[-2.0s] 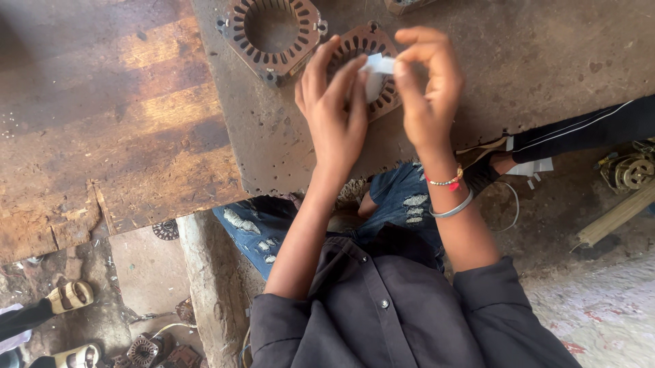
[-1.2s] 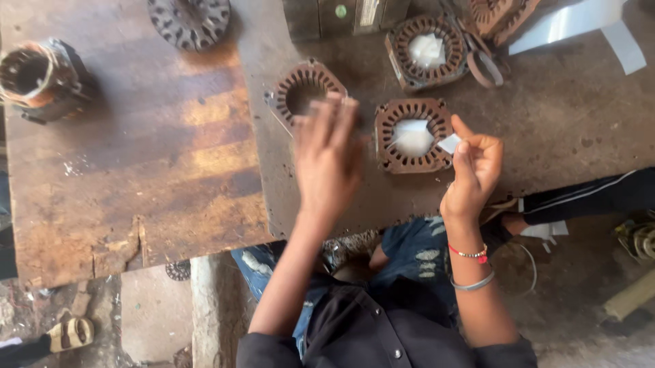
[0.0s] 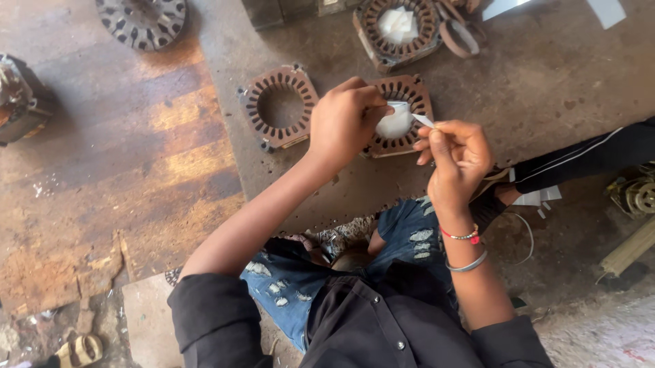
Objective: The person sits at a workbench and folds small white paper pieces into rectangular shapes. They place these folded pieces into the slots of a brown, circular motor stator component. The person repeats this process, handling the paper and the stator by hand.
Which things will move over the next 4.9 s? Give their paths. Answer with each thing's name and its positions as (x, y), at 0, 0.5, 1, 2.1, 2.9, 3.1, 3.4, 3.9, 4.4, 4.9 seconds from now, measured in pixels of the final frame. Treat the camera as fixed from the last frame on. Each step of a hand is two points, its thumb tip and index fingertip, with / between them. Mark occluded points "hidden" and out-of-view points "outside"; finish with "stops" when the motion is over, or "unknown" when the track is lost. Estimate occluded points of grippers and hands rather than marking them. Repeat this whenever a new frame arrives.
small folded white paper template: (423, 121) (373, 175) (365, 180) (368, 192) (371, 205) (370, 207) (371, 204) (364, 178) (302, 197) (304, 207)
white insulation paper piece: (397, 107) (360, 164) (357, 185) (361, 195) (363, 207) (361, 208) (362, 205) (356, 181) (299, 122) (259, 98)
left hand: (387, 109)/(382, 107) (350, 164)/(352, 151) (351, 191)/(351, 171) (353, 198)/(354, 182) (355, 210)/(353, 200) (352, 211)/(349, 201) (353, 210)/(353, 201) (341, 184)/(338, 169) (287, 126)/(286, 120) (269, 143)/(263, 127)
right hand: (437, 129)/(441, 125) (388, 169)/(390, 171) (375, 177)/(368, 165) (368, 190)/(370, 180) (377, 204)/(370, 201) (385, 199)/(370, 200) (379, 202)/(372, 201) (375, 179)/(375, 174) (373, 144)/(374, 140) (310, 233)/(303, 205)

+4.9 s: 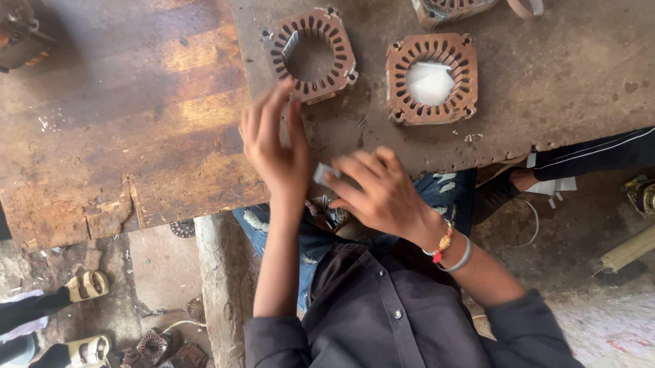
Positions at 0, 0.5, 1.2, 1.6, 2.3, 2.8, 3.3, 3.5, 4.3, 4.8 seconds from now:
small folded white paper template: (325, 175) (491, 98) (441, 145) (393, 162) (400, 175) (395, 183) (396, 184) (398, 178) (435, 125) (432, 126)
white insulation paper piece: (290, 44) (290, 44) (290, 44) (290, 44) (290, 44) (290, 44) (290, 44) (290, 44) (289, 39) (314, 47)
white insulation paper piece: hidden (435, 80) (404, 135) (384, 171) (395, 176) (391, 185) (393, 186) (394, 182) (318, 56) (318, 56)
left hand: (295, 100)/(290, 81) (411, 72)/(429, 52) (402, 113)/(405, 111) (377, 166)/(386, 143) (379, 176)/(379, 162) (379, 190)/(382, 172) (376, 188)/(375, 175) (379, 185)/(381, 173) (295, 41)/(288, 41) (296, 37)/(305, 39)
right hand: (331, 202)/(327, 173) (497, 111)/(502, 100) (460, 142)/(461, 138) (396, 173)/(397, 147) (401, 173)/(405, 158) (402, 182)/(405, 178) (412, 182)/(396, 179) (401, 177)/(397, 174) (434, 126)/(438, 119) (432, 126)/(436, 121)

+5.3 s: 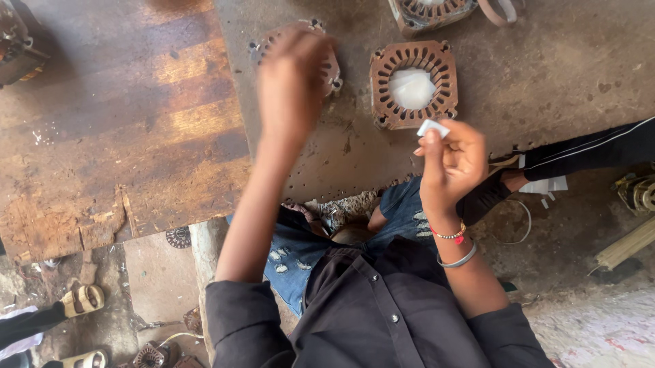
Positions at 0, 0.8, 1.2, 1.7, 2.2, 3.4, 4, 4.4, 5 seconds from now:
small folded white paper template: (433, 129) (409, 151) (395, 175) (394, 179) (385, 185) (383, 183) (471, 101) (467, 105) (450, 114)
white insulation paper piece: hidden (400, 152) (389, 177) (387, 181) (379, 186) (377, 187) (299, 64) stops
left hand: (317, 53)/(332, 42) (387, 160)/(390, 141) (374, 182)/(377, 165) (372, 186)/(375, 171) (376, 198)/(378, 182) (368, 191)/(368, 178) (285, 49)/(285, 50) (394, 87)/(399, 74) (379, 87)/(406, 67)
right hand: (431, 128)/(444, 119) (412, 154)/(421, 144) (398, 175)/(398, 160) (395, 180)/(395, 161) (393, 187)/(394, 182) (385, 182)/(383, 178) (473, 106)/(478, 102) (466, 102)/(473, 100) (455, 117)/(464, 114)

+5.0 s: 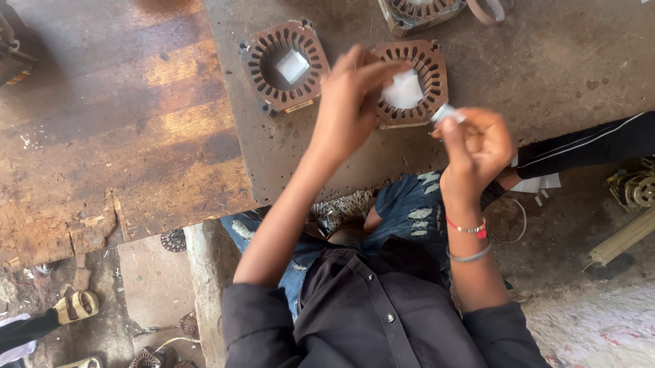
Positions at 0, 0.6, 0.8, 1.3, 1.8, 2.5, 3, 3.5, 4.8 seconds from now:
small folded white paper template: (446, 114) (426, 144) (406, 158) (390, 176) (388, 185) (381, 197) (378, 199) (379, 183) (449, 112)
white insulation paper piece: (402, 80) (410, 144) (398, 164) (385, 179) (382, 188) (378, 201) (374, 200) (375, 187) (291, 66)
left hand: (374, 88)/(401, 67) (400, 134)/(414, 118) (385, 163)/(391, 142) (373, 184)/(373, 169) (368, 190)/(372, 176) (370, 202)/(372, 187) (363, 200)/(361, 187) (367, 192)/(364, 179) (396, 92)/(396, 80)
right hand: (451, 117)/(459, 114) (424, 144)/(431, 141) (408, 162)/(417, 145) (393, 175)/(399, 161) (388, 183)/(388, 176) (390, 193)/(393, 188) (400, 194)/(379, 186) (386, 183)/(381, 179) (451, 106)/(457, 101)

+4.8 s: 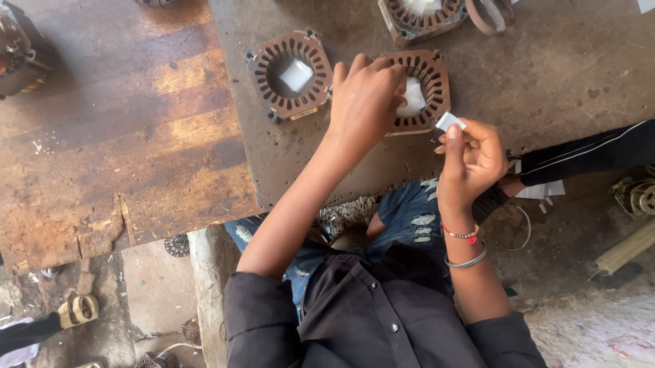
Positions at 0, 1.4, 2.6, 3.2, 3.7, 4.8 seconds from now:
small folded white paper template: (450, 123) (390, 188) (381, 210) (382, 208) (384, 207) (466, 123)
white insulation paper piece: (410, 93) (381, 193) (373, 212) (375, 210) (379, 210) (294, 81)
left hand: (397, 101)/(398, 89) (374, 197)/(375, 180) (367, 218)/(369, 201) (369, 214)/(363, 203) (373, 213)/(368, 205) (360, 91)/(366, 80)
right hand: (452, 116)/(458, 111) (396, 190)/(399, 178) (387, 205)/(391, 201) (396, 207)/(382, 202) (393, 203)/(386, 202) (470, 125)/(474, 121)

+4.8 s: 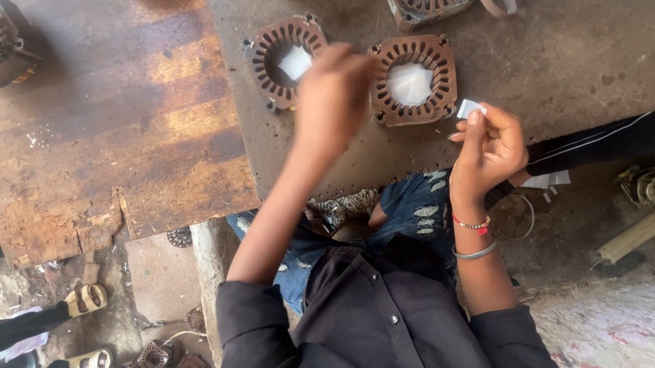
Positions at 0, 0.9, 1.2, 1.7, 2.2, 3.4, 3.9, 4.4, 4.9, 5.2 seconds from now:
small folded white paper template: (472, 109) (408, 163) (404, 178) (394, 187) (391, 202) (467, 112) (470, 115) (464, 117) (462, 115) (458, 119)
white insulation paper piece: hidden (401, 168) (398, 181) (390, 190) (387, 204) (308, 71) (297, 63) stops
white insulation paper piece: hidden (411, 83) (411, 83) (411, 83) (411, 83) (411, 83) (411, 83) (411, 74) (413, 69) (412, 65)
left hand: (364, 76)/(370, 64) (388, 169)/(390, 152) (384, 185)/(385, 169) (381, 193)/(385, 179) (376, 206)/(381, 186) (300, 83)/(302, 79) (404, 82)/(404, 72) (419, 63)/(422, 56) (427, 69)/(419, 56) (417, 69)/(423, 57)
right hand: (477, 112)/(481, 107) (410, 164)/(420, 149) (403, 179)/(405, 168) (401, 179)/(402, 170) (401, 195)/(404, 190) (471, 113)/(473, 109) (473, 110)/(479, 105) (467, 118)/(470, 116) (464, 118)/(471, 116) (461, 124)/(467, 120)

